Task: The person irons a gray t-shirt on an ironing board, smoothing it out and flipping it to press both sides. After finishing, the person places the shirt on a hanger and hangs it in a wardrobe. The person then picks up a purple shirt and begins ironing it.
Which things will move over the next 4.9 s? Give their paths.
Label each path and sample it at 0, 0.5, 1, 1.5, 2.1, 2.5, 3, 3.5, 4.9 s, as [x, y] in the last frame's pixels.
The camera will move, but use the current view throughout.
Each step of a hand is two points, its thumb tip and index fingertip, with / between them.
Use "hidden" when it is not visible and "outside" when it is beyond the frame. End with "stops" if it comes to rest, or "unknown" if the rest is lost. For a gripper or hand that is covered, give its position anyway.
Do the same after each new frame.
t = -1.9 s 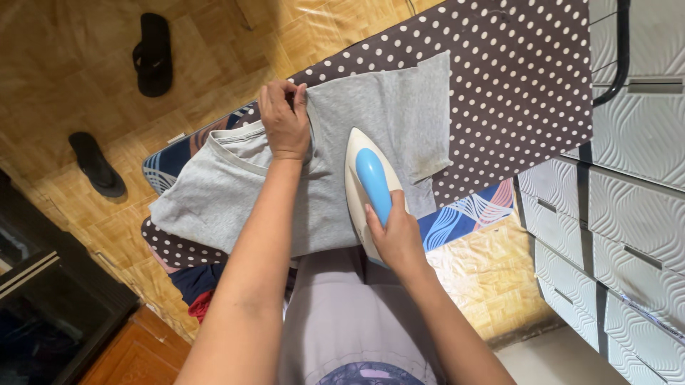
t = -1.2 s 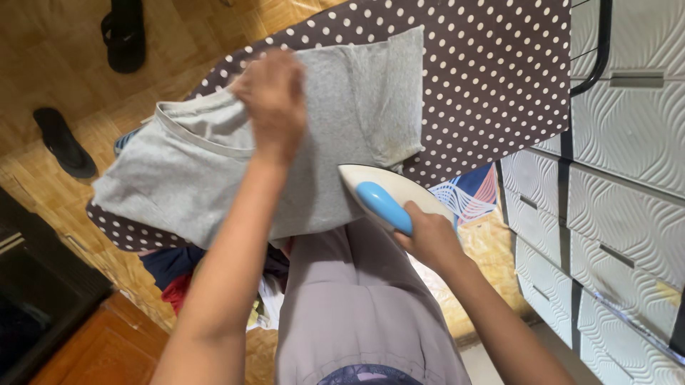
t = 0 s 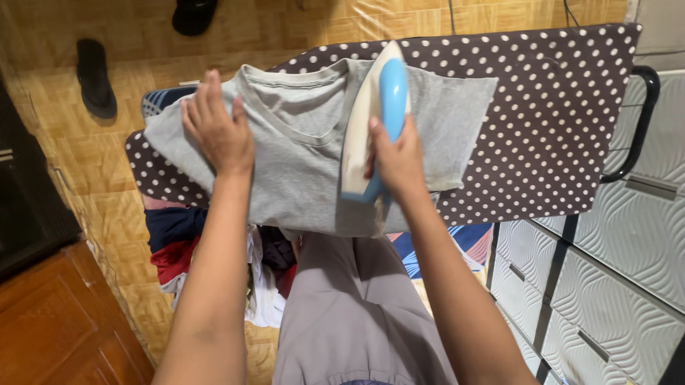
white and blue iron: [377, 124] [371, 167] [384, 163] [342, 167] [336, 144] [366, 225] [386, 104] [383, 145] [522, 183]
gray t-shirt: [317, 160] [320, 152] [317, 159] [314, 151] [319, 156] [324, 159] [309, 148] [309, 148] [346, 217]
left hand: [239, 95]/[215, 73] [224, 85]/[217, 85] [223, 86]/[214, 88] [217, 83]/[212, 89] [218, 85]/[215, 90] [220, 92]/[208, 86] [353, 141]/[342, 95] [355, 140]/[353, 97] [364, 149]/[364, 153]
right hand: [373, 120]/[383, 123] [369, 167]/[377, 174] [384, 173]/[394, 173] [333, 194]/[349, 176] [331, 173]/[341, 157] [361, 235]/[375, 238] [388, 95]/[401, 105] [380, 146]/[396, 142] [431, 213]/[428, 192]

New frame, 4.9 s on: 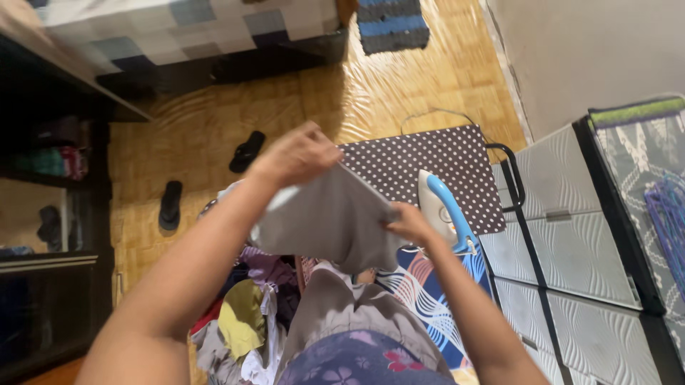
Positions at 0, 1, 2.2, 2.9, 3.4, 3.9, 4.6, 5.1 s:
white and blue iron: [446, 213] [446, 213] [446, 213] [446, 213] [446, 213] [437, 206] [382, 228] [404, 166]
gray t-shirt: [326, 219] [333, 310] [319, 198] [330, 205] [329, 207] [319, 200] stops
left hand: [322, 155]/[323, 157] [193, 335]/[202, 328] [237, 176]/[230, 177] [243, 201]/[259, 211] [233, 207]/[225, 205] [318, 220]/[321, 209] [349, 240]/[338, 197] [349, 241]/[338, 197]
right hand: [385, 226]/[382, 215] [499, 245]/[485, 227] [389, 173]/[403, 154] [364, 218]/[370, 197] [367, 219]/[374, 198] [438, 210]/[457, 204] [379, 238]/[389, 229] [404, 170]/[417, 168]

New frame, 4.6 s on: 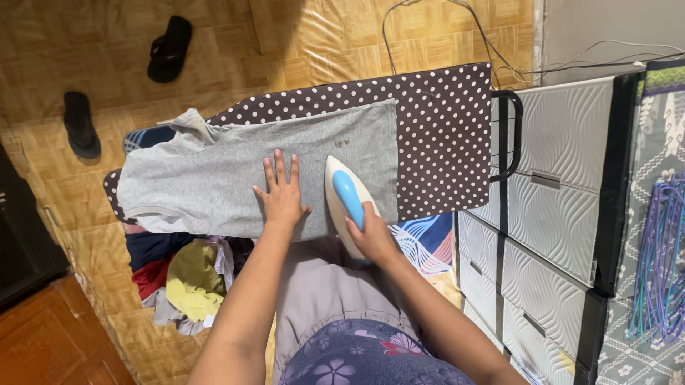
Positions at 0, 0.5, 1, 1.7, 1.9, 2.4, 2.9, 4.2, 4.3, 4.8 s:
white and blue iron: [351, 206] [383, 121] [379, 181] [363, 191] [336, 149] [380, 120] [313, 125] [342, 136] [345, 125] [355, 212]
gray t-shirt: [268, 173] [268, 173] [268, 173] [268, 173] [268, 173] [268, 172] [268, 174] [270, 171] [268, 171] [240, 169]
left hand: [310, 210]/[293, 157] [310, 211]/[294, 157] [310, 209]/[295, 156] [300, 195]/[285, 147] [246, 137]/[247, 114] [239, 133]/[233, 126] [233, 130]/[235, 126] [230, 123]/[234, 122] [229, 121]/[229, 115] [195, 128]/[186, 112]
right hand: [347, 218]/[359, 205] [383, 125]/[400, 121] [379, 192]/[392, 187] [367, 210]/[375, 201] [346, 167]/[350, 158] [392, 131]/[397, 123] [329, 138]/[329, 132] [352, 152]/[359, 141] [360, 137]/[366, 130] [364, 231]/[367, 223]

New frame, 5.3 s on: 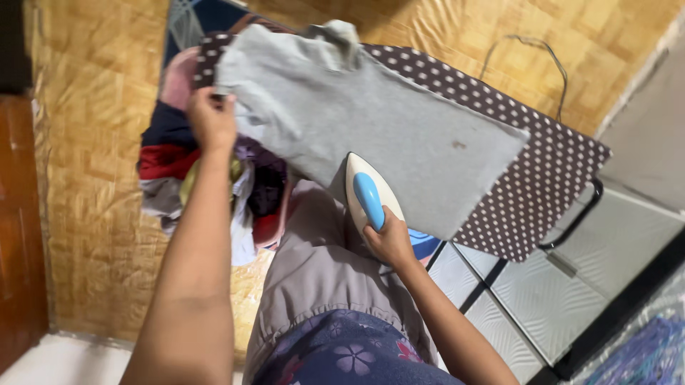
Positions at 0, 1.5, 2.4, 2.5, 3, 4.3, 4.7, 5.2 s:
white and blue iron: [371, 201] [269, 147] [284, 110] [312, 153] [351, 129] [405, 113] [405, 186] [438, 195]
gray t-shirt: [359, 120] [372, 133] [374, 136] [375, 136] [361, 139] stops
left hand: [232, 99]/[215, 94] [244, 89]/[241, 88] [248, 66]/[246, 70] [245, 63]/[242, 68] [322, 101]/[322, 85] [339, 113]/[324, 67] [369, 117]/[371, 82] [393, 134]/[392, 94]
right hand: [369, 225]/[376, 218] [298, 166]/[314, 157] [308, 135]/[322, 128] [328, 171]/[341, 165] [364, 147]/[379, 144] [395, 129]/[408, 137] [386, 202]/[403, 199] [422, 209]/[439, 204]

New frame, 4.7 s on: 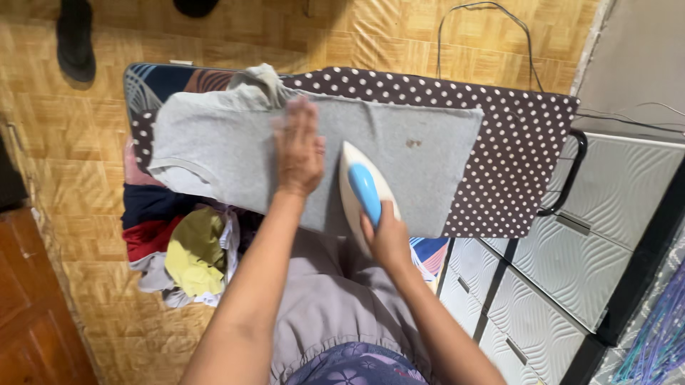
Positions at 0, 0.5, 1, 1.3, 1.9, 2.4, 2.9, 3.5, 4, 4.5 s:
white and blue iron: [367, 197] [402, 193] [478, 165] [498, 175] [504, 174] stops
gray t-shirt: [319, 158] [319, 158] [319, 158] [311, 170] [325, 166] [364, 112] outside [349, 135] [327, 152] [336, 164]
left hand: [321, 136]/[310, 103] [351, 143]/[336, 106] [351, 148]/[333, 110] [262, 145]/[246, 117] [200, 110]/[186, 109] outside outside [186, 152]/[190, 144] [181, 222]/[181, 216] [304, 233]/[311, 223]
right hand: [362, 213]/[379, 204] [402, 207]/[417, 197] [485, 173]/[510, 168] [498, 176]/[538, 163] [452, 135]/[458, 138] [581, 11]/outside outside [471, 179]/[472, 174] [446, 208]/[440, 202] [448, 223]/[442, 207]

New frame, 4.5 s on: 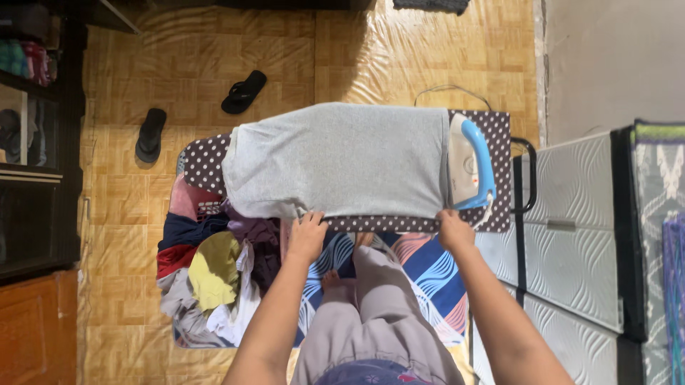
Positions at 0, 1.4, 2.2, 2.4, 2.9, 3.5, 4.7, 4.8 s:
white and blue iron: [471, 163] [471, 163] [505, 188] [455, 199] [426, 193] [450, 212] [393, 219] [396, 211]
gray t-shirt: [337, 163] [359, 174] [359, 174] [359, 174] [359, 174] [359, 174] [339, 183] [338, 184]
left hand: [319, 235]/[325, 227] [363, 259]/[365, 242] [347, 221]/[354, 184] [350, 228]/[353, 179] [348, 233]/[353, 179] [347, 233]/[350, 181] [280, 222]/[267, 210] [254, 212]/[245, 205]
right hand: [448, 228]/[440, 215] [480, 229]/[488, 218] [499, 196]/[522, 190] [450, 220]/[465, 204] [420, 194]/[433, 200] [446, 213]/[459, 222] [397, 235]/[405, 226] [402, 224]/[414, 223]

